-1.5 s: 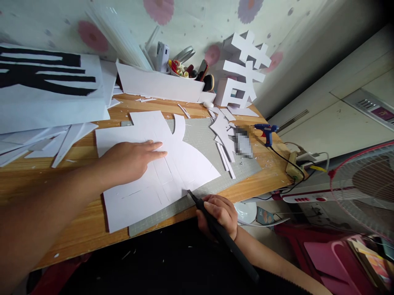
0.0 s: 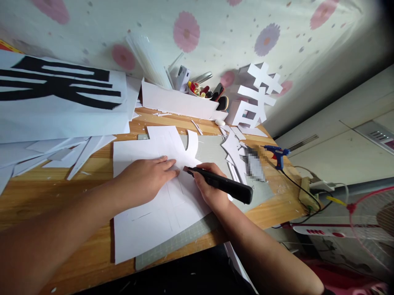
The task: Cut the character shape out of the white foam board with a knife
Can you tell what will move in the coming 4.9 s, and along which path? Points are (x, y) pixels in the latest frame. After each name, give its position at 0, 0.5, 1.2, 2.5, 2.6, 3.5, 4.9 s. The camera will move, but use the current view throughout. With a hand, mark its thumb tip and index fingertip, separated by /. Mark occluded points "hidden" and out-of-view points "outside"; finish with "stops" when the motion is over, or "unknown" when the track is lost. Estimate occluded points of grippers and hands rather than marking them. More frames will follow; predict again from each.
black utility knife: (220, 182) (217, 185) (219, 203) (251, 280) (252, 282) (264, 211) (238, 194)
left hand: (159, 176)/(177, 173) (157, 176)/(176, 172) (158, 175)/(178, 171) (154, 173)/(178, 169) (154, 173)/(177, 169) (154, 173)/(165, 174) (169, 205)/(189, 200)
right hand: (194, 173)/(196, 170) (193, 175)/(194, 172) (194, 188)/(197, 189) (215, 239)/(215, 234) (217, 242)/(216, 237) (235, 191)/(233, 185) (210, 193)/(214, 199)

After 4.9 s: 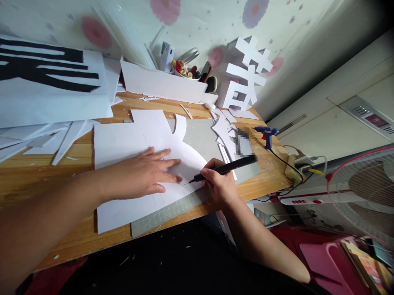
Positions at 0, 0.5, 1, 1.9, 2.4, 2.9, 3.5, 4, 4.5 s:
black utility knife: (224, 169) (221, 170) (221, 168) (230, 164) (242, 161) (249, 161) (222, 168) stops
right hand: (198, 170)/(203, 175) (197, 171)/(202, 176) (197, 172)/(202, 175) (208, 167)/(212, 172) (221, 164)/(224, 167) (230, 160)/(234, 164) (196, 171)/(203, 176) stops

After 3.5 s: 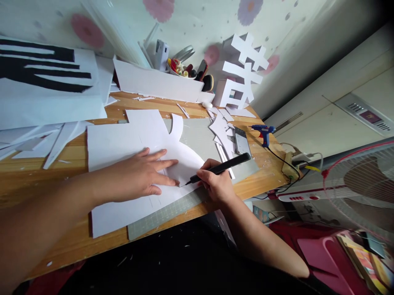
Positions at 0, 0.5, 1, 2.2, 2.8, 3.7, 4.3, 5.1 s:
black utility knife: (219, 168) (217, 169) (218, 168) (249, 158) (236, 157) (209, 166) (206, 170) (229, 168)
left hand: (157, 187)/(177, 185) (156, 188)/(175, 186) (153, 188)/(176, 186) (156, 188)/(174, 186) (158, 190)/(176, 176) (158, 191)/(177, 176) (158, 191)/(177, 176) (159, 172)/(166, 169)
right hand: (193, 172)/(200, 176) (191, 173)/(198, 177) (194, 173)/(201, 175) (230, 156)/(236, 162) (207, 148)/(211, 148) (185, 159)/(188, 154) (184, 163)/(187, 159) (205, 155)/(212, 153)

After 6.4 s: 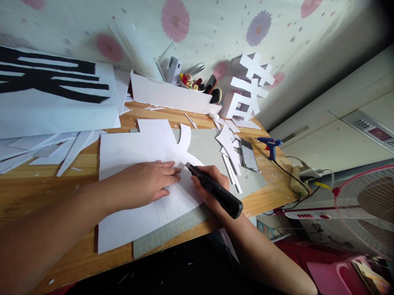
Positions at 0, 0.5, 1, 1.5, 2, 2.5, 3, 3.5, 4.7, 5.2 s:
black utility knife: (216, 188) (217, 195) (220, 202) (224, 211) (229, 220) (235, 231) (244, 245) (228, 194) (216, 186) (216, 193)
right hand: (192, 179)/(195, 173) (195, 183)/(197, 178) (198, 189)/(200, 184) (201, 196)/(201, 191) (205, 203)/(205, 197) (209, 212)/(209, 204) (216, 222)/(214, 216) (202, 182)/(203, 173) (193, 177)/(195, 169) (194, 182)/(195, 175)

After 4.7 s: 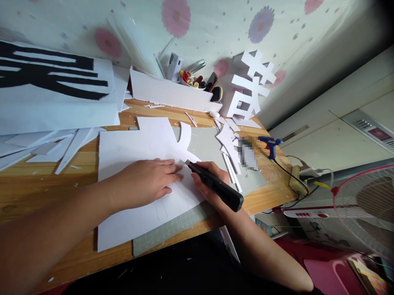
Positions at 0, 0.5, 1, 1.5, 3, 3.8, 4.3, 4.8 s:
black utility knife: (216, 184) (216, 191) (219, 201) (224, 211) (235, 243) (262, 227) (222, 155) (219, 154)
left hand: (168, 187)/(182, 178) (168, 186)/(181, 178) (169, 187)/(179, 179) (169, 186)/(181, 178) (170, 185)/(182, 177) (172, 186)/(179, 180) (175, 193)/(186, 176) (174, 195)/(185, 177)
right hand: (193, 175)/(195, 168) (195, 181)/(196, 173) (198, 188)/(198, 181) (201, 194)/(200, 186) (211, 219)/(208, 208) (225, 212)/(229, 196) (201, 160)/(198, 152) (199, 160)/(195, 152)

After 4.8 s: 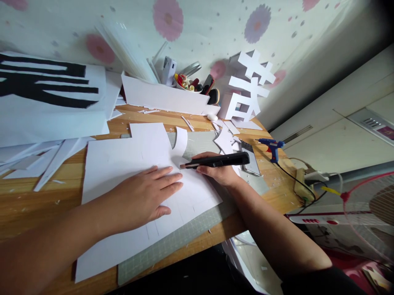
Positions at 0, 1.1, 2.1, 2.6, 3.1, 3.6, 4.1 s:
black utility knife: (216, 161) (220, 168) (232, 181) (237, 185) (238, 187) (261, 191) (236, 189)
right hand: (195, 169)/(191, 160) (198, 174)/(194, 165) (207, 183)/(204, 175) (212, 187)/(208, 179) (212, 188)/(211, 177) (237, 181)/(236, 173) (210, 189)/(207, 179)

